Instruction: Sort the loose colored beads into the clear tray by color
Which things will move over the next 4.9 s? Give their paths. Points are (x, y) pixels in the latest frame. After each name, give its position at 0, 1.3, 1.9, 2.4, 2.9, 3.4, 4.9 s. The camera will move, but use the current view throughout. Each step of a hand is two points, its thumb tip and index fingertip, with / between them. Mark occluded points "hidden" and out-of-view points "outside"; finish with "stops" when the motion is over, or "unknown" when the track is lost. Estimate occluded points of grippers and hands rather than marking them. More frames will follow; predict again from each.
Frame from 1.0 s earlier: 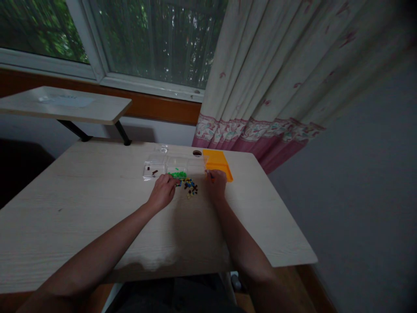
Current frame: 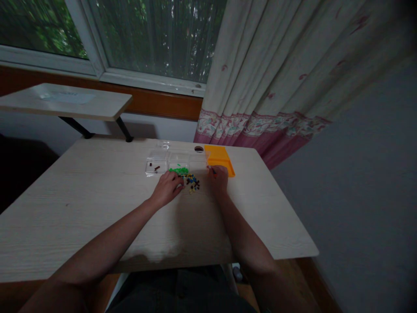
small blue bead: (183, 179) (202, 169) (216, 169) hidden hidden hidden hidden
small blue bead: hidden hidden hidden hidden (182, 179) (181, 179) (217, 169)
left hand: (183, 187)/(183, 184) (179, 181)/(183, 176) (180, 185)/(184, 178) (182, 186)/(183, 181) (182, 183)/(181, 184) (180, 178)/(179, 182) (181, 184)/(183, 180)
right hand: (210, 168)/(208, 168) (204, 169)/(203, 169) (219, 166)/(218, 167) (218, 166)/(215, 168) (209, 168)/(207, 169) (183, 183)/(181, 180) (218, 167)/(218, 168)

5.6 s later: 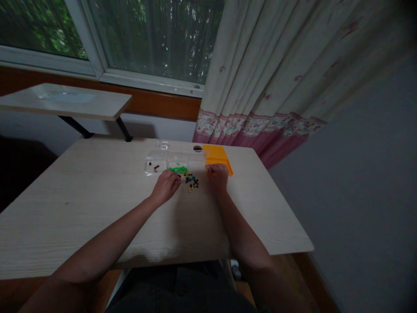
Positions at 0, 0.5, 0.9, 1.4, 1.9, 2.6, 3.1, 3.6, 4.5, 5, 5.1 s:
small blue bead: (180, 178) (181, 178) (187, 175) (213, 165) hidden hidden hidden hidden hidden hidden hidden
small blue bead: hidden hidden hidden hidden hidden hidden (180, 177) (181, 178) (216, 165) hidden hidden
left hand: (181, 181)/(180, 182) (180, 179)/(179, 182) (180, 179)/(181, 182) (182, 185)/(187, 179) (185, 188)/(188, 182) (183, 184)/(182, 184) (179, 177)/(179, 173) (180, 179)/(182, 175) (183, 190)/(183, 189) (183, 186)/(183, 186) (181, 183)/(182, 184)
right hand: (208, 167)/(207, 168) (183, 183)/(181, 180) (190, 177)/(189, 177) (215, 165)/(214, 165) (211, 166)/(209, 167) (209, 166)/(207, 167) (185, 182)/(183, 178) (183, 183)/(180, 181) (217, 164)/(216, 164) (209, 165)/(206, 165) (201, 169)/(198, 168)

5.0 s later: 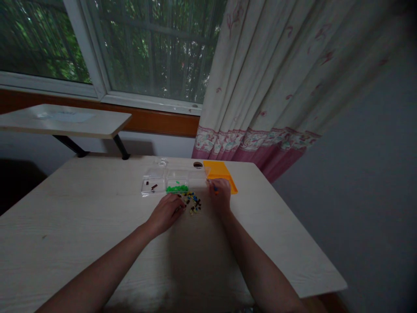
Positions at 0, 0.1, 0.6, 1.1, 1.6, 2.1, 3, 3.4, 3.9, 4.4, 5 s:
small blue bead: hidden hidden (180, 198) (181, 199) (197, 186) (214, 182) hidden hidden hidden hidden hidden
left hand: (183, 208)/(183, 208) (181, 204)/(182, 205) (179, 197)/(178, 203) (180, 198)/(177, 204) (179, 198)/(180, 201) (179, 199)/(180, 204) (183, 210)/(189, 201) (181, 208)/(185, 204) (177, 207)/(183, 203) (181, 204)/(180, 204) (178, 196)/(178, 198)
right hand: (210, 182)/(207, 182) (203, 188)/(199, 187) (184, 203)/(181, 200) (182, 203)/(181, 202) (200, 188)/(198, 187) (216, 180)/(214, 182) (204, 184)/(201, 185) (202, 185)/(200, 185) (202, 185)/(200, 186) (202, 185)/(200, 186) (186, 202)/(182, 196)

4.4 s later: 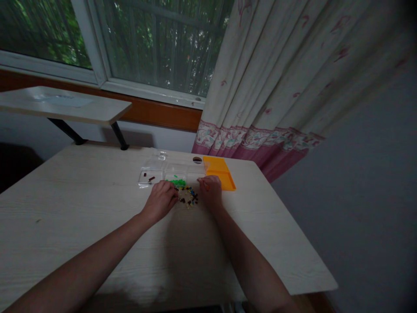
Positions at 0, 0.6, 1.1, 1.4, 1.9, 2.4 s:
small blue bead: hidden (177, 189) (177, 190) (178, 190) (196, 181) (213, 180)
left hand: (177, 198)/(177, 197) (175, 189)/(175, 191) (176, 191)/(177, 193) (177, 192)/(177, 193) (177, 192)/(180, 190) (178, 202)/(186, 191)
right hand: (200, 179)/(198, 181) (183, 196)/(179, 189) (181, 196)/(179, 194) (181, 196)/(179, 194) (199, 182)/(198, 183) (216, 176)/(214, 180)

